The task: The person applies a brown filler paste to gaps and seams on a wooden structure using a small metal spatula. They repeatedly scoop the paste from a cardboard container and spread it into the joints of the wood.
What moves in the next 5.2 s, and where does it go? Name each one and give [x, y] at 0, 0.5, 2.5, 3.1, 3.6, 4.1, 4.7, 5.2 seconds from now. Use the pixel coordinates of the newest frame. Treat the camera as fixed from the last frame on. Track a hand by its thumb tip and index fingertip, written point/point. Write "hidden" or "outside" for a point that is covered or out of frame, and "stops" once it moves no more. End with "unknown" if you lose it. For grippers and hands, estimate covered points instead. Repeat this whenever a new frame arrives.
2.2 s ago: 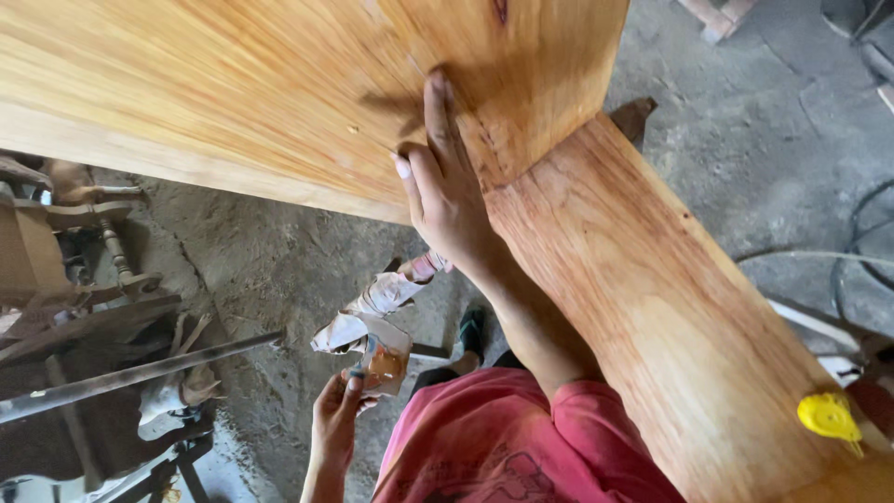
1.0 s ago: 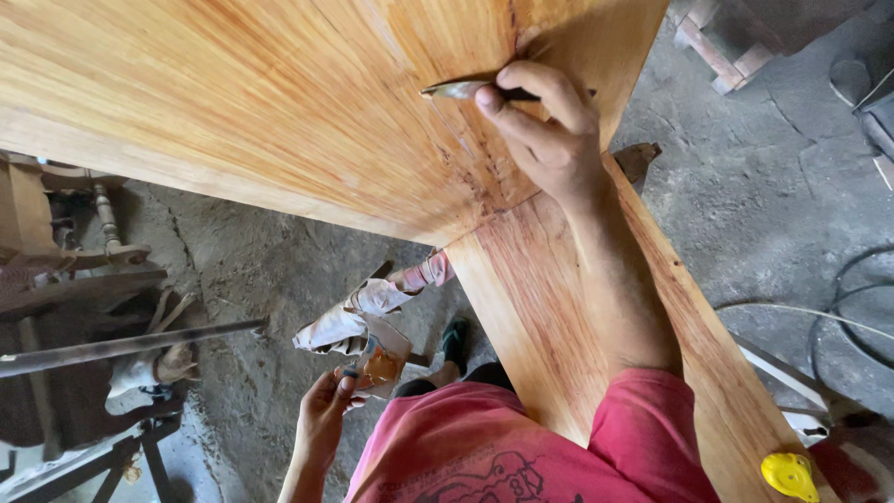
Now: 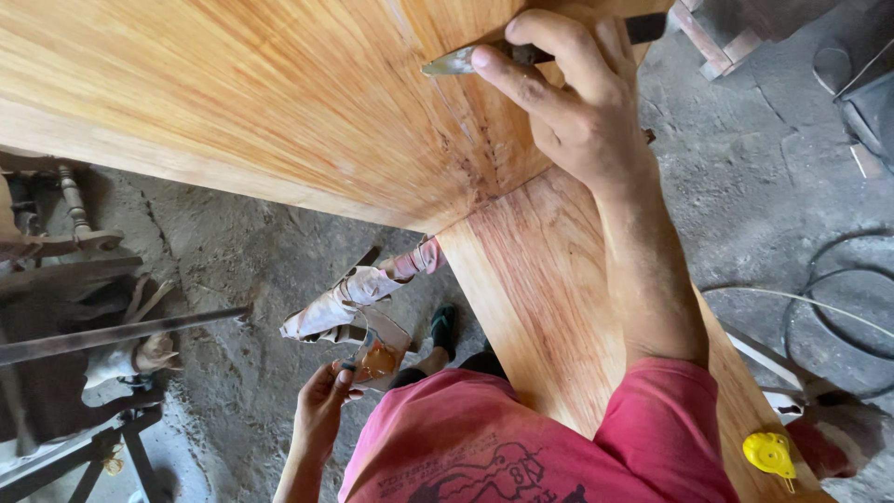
small metal spatula with dark handle: [542, 49] [544, 59] hidden hidden [501, 114] [556, 268] [593, 291] [563, 290]
cardboard scrap with brown filler paste: [379, 352] [374, 353] [373, 364] [374, 364] [378, 364] [395, 355] [402, 347] [394, 340]
left hand: [346, 370]/[357, 367] [342, 371]/[353, 367] [341, 383]/[352, 377] [341, 383]/[354, 378] [346, 382]/[357, 378] [364, 368]/[373, 364] [368, 359]/[379, 355] [360, 355]/[371, 347]

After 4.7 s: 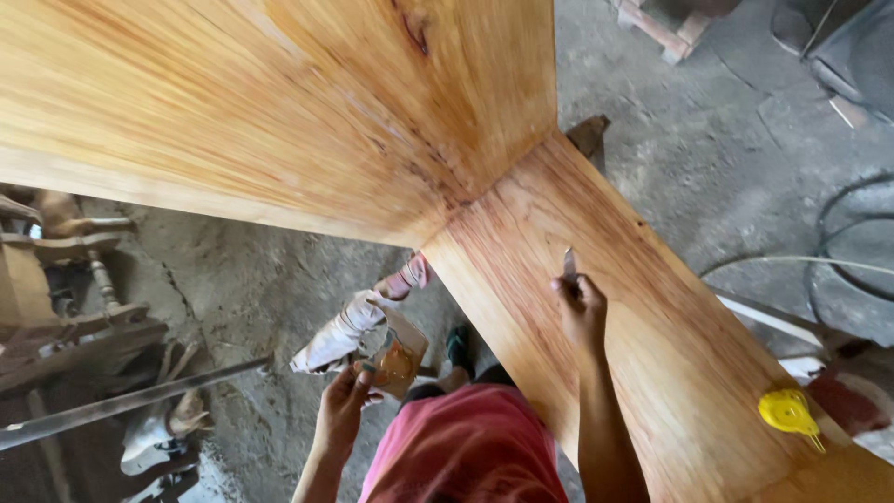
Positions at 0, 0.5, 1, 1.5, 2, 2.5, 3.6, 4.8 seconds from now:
small metal spatula with dark handle: [570, 274] [543, 278] [564, 275] [579, 270] [571, 272] [583, 284] [571, 286] [592, 314]
cardboard scrap with brown filler paste: [397, 358] [391, 354] [398, 347] [403, 342] [401, 333] [411, 322] [422, 297] [429, 313]
left hand: [364, 373]/[377, 369] [360, 372]/[371, 365] [368, 363]/[378, 356] [375, 354]/[385, 348] [373, 351]/[385, 347] [378, 334]/[391, 329] [397, 298]/[405, 295] [397, 307]/[405, 302]
right hand: [554, 282]/[559, 290] [527, 283]/[529, 289] [546, 275]/[543, 276] [559, 263]/[556, 266] [557, 278]/[553, 283] [569, 286]/[564, 294] [559, 285]/[550, 291] [577, 311]/[569, 314]

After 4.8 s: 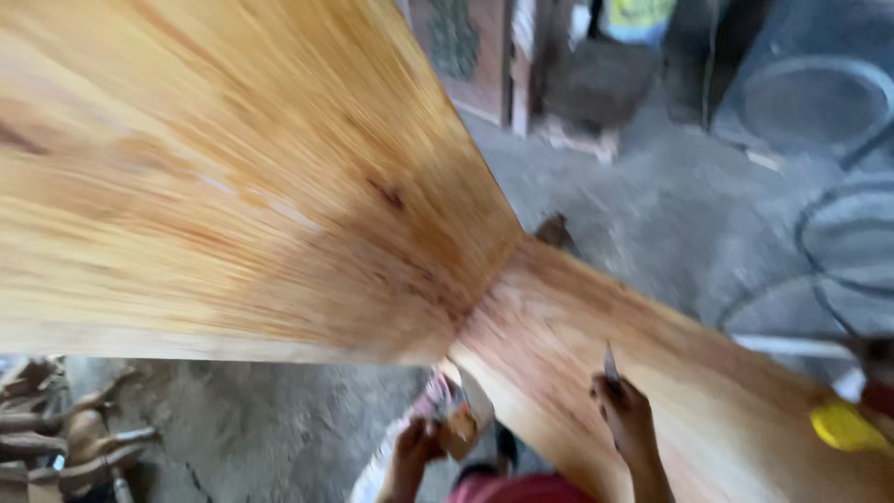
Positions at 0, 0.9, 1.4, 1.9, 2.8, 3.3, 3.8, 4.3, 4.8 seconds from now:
small metal spatula with dark handle: [612, 377] [614, 449] [583, 491] outside outside outside outside outside outside
cardboard scrap with brown filler paste: [462, 421] [503, 396] [501, 392] [506, 396] [664, 485] [716, 493] [716, 487] [763, 491] outside
left hand: [430, 421]/[437, 415] [472, 387]/[481, 392] [474, 395]/[477, 401] [470, 401]/[475, 397] [626, 464]/[626, 467] [688, 462]/[683, 469] [697, 459]/[696, 463] [759, 466]/[740, 454] [761, 480]/[738, 460]
right hand: [597, 378]/[592, 383] [594, 449]/[597, 447] [565, 486]/[570, 483] outside outside outside outside outside outside

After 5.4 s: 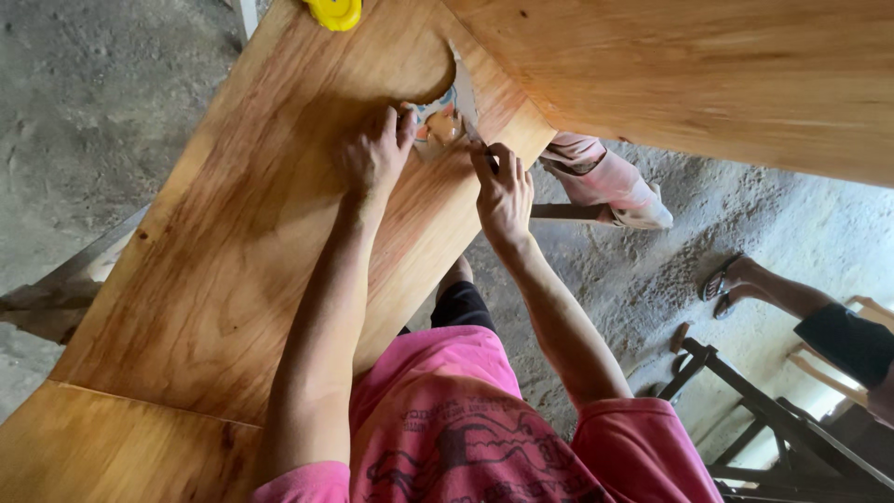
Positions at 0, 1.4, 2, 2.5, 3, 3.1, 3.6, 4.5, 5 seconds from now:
small metal spatula with dark handle: [485, 151] [756, 118] [723, 99] [662, 96] [646, 94] [648, 95] [784, 105] [516, 182] [475, 169]
right hand: [489, 165]/[475, 139] [751, 111]/[799, 72] [719, 91]/[757, 54] [672, 88]/[694, 59] [646, 91]/[669, 63] [643, 103]/[665, 72] [793, 118]/[823, 98] [519, 189]/[516, 172] [478, 177]/[472, 161]

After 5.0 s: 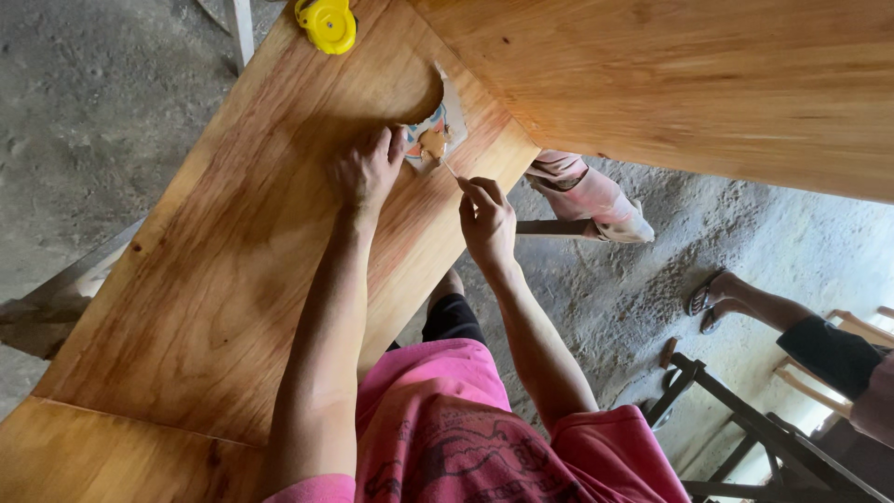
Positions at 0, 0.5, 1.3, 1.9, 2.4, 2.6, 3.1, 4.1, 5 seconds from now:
small metal spatula with dark handle: [462, 184] [479, 185] [781, 105] [780, 101] [728, 97] [803, 91] [773, 93] [761, 105] [760, 97]
right hand: [465, 193]/[459, 177] [485, 191]/[480, 173] [769, 126]/[779, 92] [767, 128]/[782, 85] [740, 124]/[728, 87] [787, 133]/[797, 92] [767, 135]/[772, 104] [778, 131]/[782, 96] [753, 140]/[753, 96]

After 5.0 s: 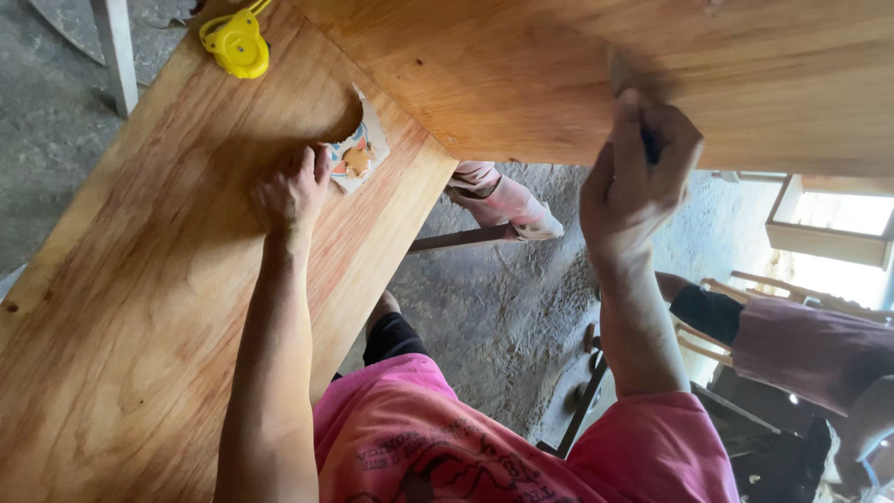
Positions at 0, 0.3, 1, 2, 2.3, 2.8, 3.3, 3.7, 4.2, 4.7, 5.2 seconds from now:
small metal spatula with dark handle: [629, 101] [632, 106] [580, 103] [623, 108] [592, 98] [648, 100] [638, 95] [638, 102] [686, 84] [474, 163] [388, 198]
right hand: [629, 134]/[624, 100] [635, 125]/[624, 96] [580, 116]/[576, 90] [620, 128]/[618, 103] [600, 123]/[595, 93] [639, 130]/[643, 100] [639, 131]/[637, 99] [637, 138]/[632, 106] [674, 125]/[681, 93] [477, 171]/[473, 158] [397, 210]/[388, 191]

